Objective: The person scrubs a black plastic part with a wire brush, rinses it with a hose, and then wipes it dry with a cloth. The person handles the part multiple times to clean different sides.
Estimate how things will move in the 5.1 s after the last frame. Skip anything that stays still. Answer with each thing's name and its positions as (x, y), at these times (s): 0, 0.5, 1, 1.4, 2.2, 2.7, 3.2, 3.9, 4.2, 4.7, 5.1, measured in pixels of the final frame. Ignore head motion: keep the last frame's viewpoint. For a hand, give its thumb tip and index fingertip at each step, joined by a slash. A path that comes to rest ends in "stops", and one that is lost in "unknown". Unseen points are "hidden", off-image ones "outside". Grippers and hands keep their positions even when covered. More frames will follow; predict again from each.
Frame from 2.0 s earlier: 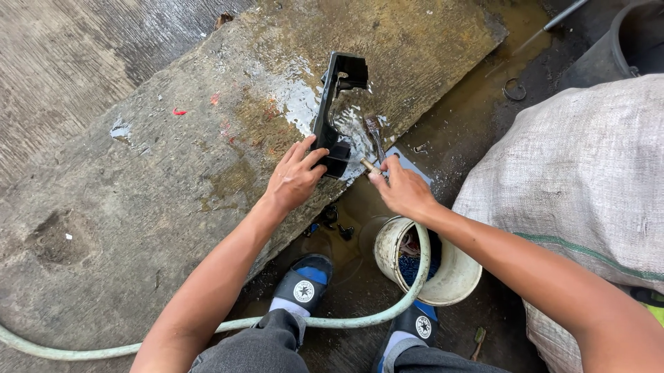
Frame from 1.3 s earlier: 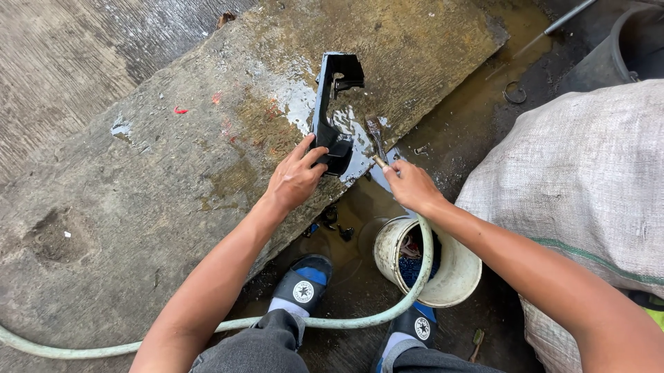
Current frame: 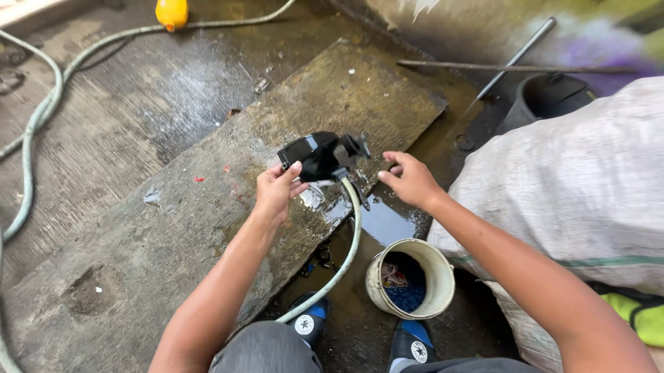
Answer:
black plastic part: (322, 155) (421, 163) (438, 165) (436, 221) (437, 248) (485, 307) stops
beige cloth: hidden outside outside outside outside outside outside outside outside outside (635, 280)
left hand: (298, 163)/(297, 166) (382, 134)/(374, 134) (399, 164)/(389, 134) (392, 152)/(375, 129) (414, 166)/(400, 147) (423, 175)/(417, 155) (598, 296)/(598, 274) (477, 258)/(489, 240) (451, 277)/(487, 261) (435, 202)/(489, 214) (408, 179)/(488, 190)
right hand: (381, 177)/(386, 157) (434, 169)/(444, 149) (445, 168)/(448, 160) (448, 204)/(450, 207) (439, 221)/(450, 215) (637, 253)/(625, 255) outside (499, 241)/(491, 213) (537, 194)/(524, 186) (558, 210)/(531, 196) (471, 228)/(473, 205)

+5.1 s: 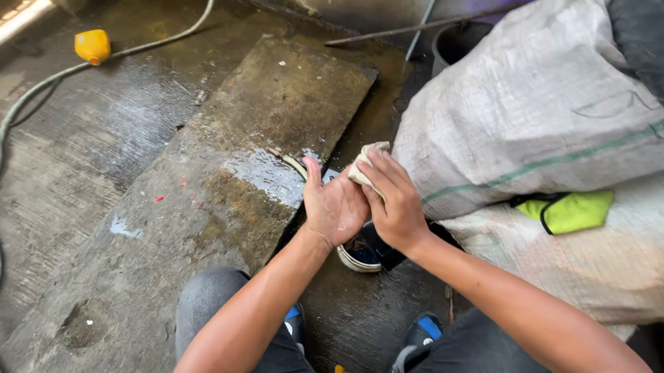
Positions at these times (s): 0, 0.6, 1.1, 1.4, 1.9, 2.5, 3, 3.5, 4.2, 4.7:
black plastic part: (382, 249) (382, 249) (382, 249) (382, 249) (382, 249) (382, 249) (382, 249) (382, 249) (359, 223) (371, 226)
beige cloth: (368, 164) (337, 201) (347, 193) (376, 187) (360, 162) (370, 173) (384, 191) (353, 186) (420, 162) (424, 177)
left hand: (302, 160)/(375, 151) (347, 177)/(373, 173) (367, 199)/(374, 165) (394, 222)/(376, 220) (345, 148)/(316, 131) (357, 169)/(315, 142) (358, 192)/(345, 191) (330, 145)/(368, 170) (361, 234)/(350, 236) (368, 227)/(361, 231)
right hand: (360, 185)/(356, 165) (348, 198)/(341, 181) (344, 197)/(342, 187) (386, 167)/(372, 165) (397, 151)/(384, 149) (399, 156)/(388, 158) (401, 184)/(390, 172) (339, 217)/(351, 180) (414, 154)/(418, 140) (416, 170)/(418, 154)

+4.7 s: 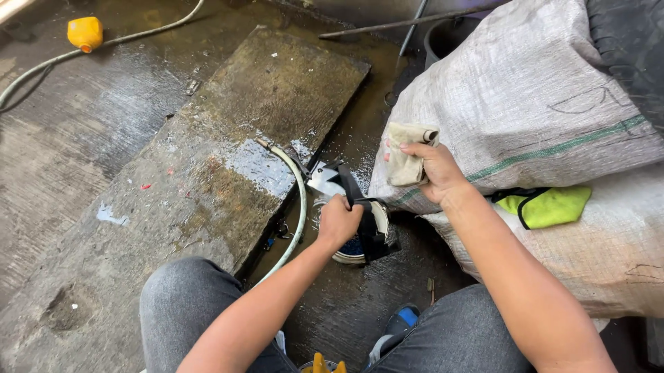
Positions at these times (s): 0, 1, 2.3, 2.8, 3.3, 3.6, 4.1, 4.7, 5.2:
beige cloth: (408, 153) (395, 173) (380, 206) (377, 208) (378, 215) (360, 236) (346, 276) (369, 234) (357, 263)
left hand: (357, 209)/(351, 213) (353, 228)/(349, 222) (325, 257)/(308, 260) (326, 253)/(312, 249) (332, 253)/(317, 246) (333, 254)/(319, 249) (336, 256)/(322, 250) (336, 256)/(322, 250) (327, 259)/(323, 246)
right hand: (404, 150)/(406, 135) (386, 187)/(391, 170) (397, 218)/(377, 191) (392, 221)/(374, 194) (391, 224)/(374, 205) (373, 244)/(358, 226) (361, 283)/(334, 259) (380, 243)/(363, 221) (374, 272)/(351, 258)

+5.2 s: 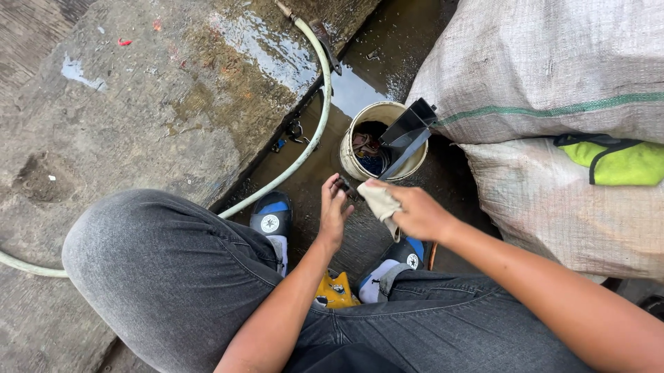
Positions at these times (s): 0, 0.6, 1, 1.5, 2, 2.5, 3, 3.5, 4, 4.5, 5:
black plastic part: (400, 145) (397, 144) (396, 144) (397, 146) (400, 144) (389, 139) (457, 71) (481, 81) (436, 79) (421, 92) (421, 68)
beige cloth: (381, 203) (366, 198) (375, 210) (377, 211) (437, 142) (420, 170) (529, 119) (553, 118) (479, 135) (452, 107) (474, 146)
left hand: (343, 190)/(337, 174) (363, 201)/(345, 171) (359, 202)/(345, 172) (360, 202)/(342, 176) (361, 202)/(344, 176) (375, 193)/(350, 176) (418, 104)/(399, 87) (442, 108)/(425, 86) (431, 99)/(402, 91) (416, 73)/(399, 88) (394, 46)/(382, 62)
right hand: (400, 216)/(374, 195) (389, 199)/(355, 180) (399, 218)/(368, 206) (407, 209)/(367, 200) (460, 152)/(437, 127) (452, 181)/(419, 164) (517, 120)/(511, 87) (539, 112)/(537, 94) (505, 137)/(467, 105) (450, 123)/(447, 85) (476, 142)/(459, 120)

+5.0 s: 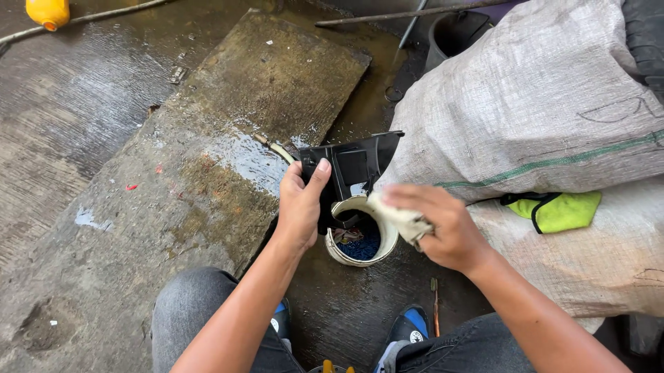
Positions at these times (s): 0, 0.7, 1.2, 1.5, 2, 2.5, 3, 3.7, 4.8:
black plastic part: (351, 168) (365, 177) (358, 182) (358, 181) (358, 164) (356, 172) (388, 172) (379, 179) (387, 175)
beige cloth: (402, 218) (397, 220) (374, 211) (392, 226) (393, 216) (374, 218) (398, 189) (412, 206) (418, 187)
left hand: (327, 158)/(323, 167) (338, 168)/(336, 180) (335, 174)/(336, 183) (328, 168)/(333, 179) (307, 158)/(314, 169) (328, 168)/(326, 174) (350, 183)/(345, 180) (344, 181)/(342, 186) (326, 174)/(335, 189)
right hand: (402, 215)/(385, 201) (414, 217)/(380, 208) (380, 219)/(360, 205) (394, 226)/(377, 218) (387, 216)/(376, 202) (381, 221)/(362, 206) (399, 194)/(387, 176) (406, 207)/(393, 195) (429, 189)/(406, 172)

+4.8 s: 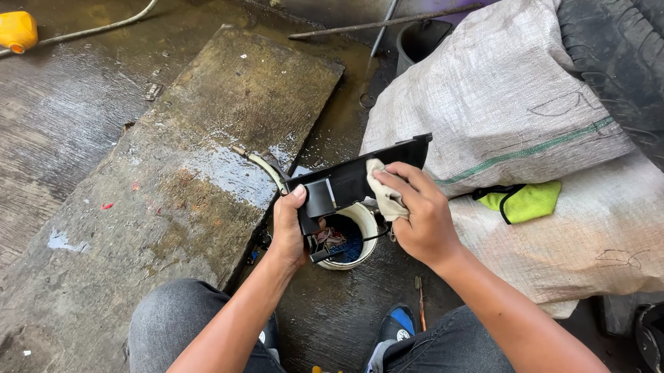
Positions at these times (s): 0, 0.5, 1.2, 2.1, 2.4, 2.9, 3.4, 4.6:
black plastic part: (358, 182) (359, 187) (350, 188) (371, 195) (369, 187) (331, 175) (341, 181) (335, 173)
beige cloth: (386, 192) (405, 216) (401, 226) (395, 216) (383, 222) (349, 217) (350, 232) (351, 219)
left hand: (300, 185)/(310, 200) (312, 189)/(314, 198) (315, 190)/(321, 195) (346, 219)/(351, 216) (357, 235)/(360, 224) (334, 199)/(325, 201) (319, 197)/(319, 201) (301, 191)/(306, 192)
right hand: (396, 193)/(374, 179) (397, 219)/(390, 210) (392, 224)/(375, 211) (393, 220)/(382, 220) (386, 228)/(375, 231) (375, 223)/(340, 202) (384, 232)/(341, 221) (361, 225)/(338, 206)

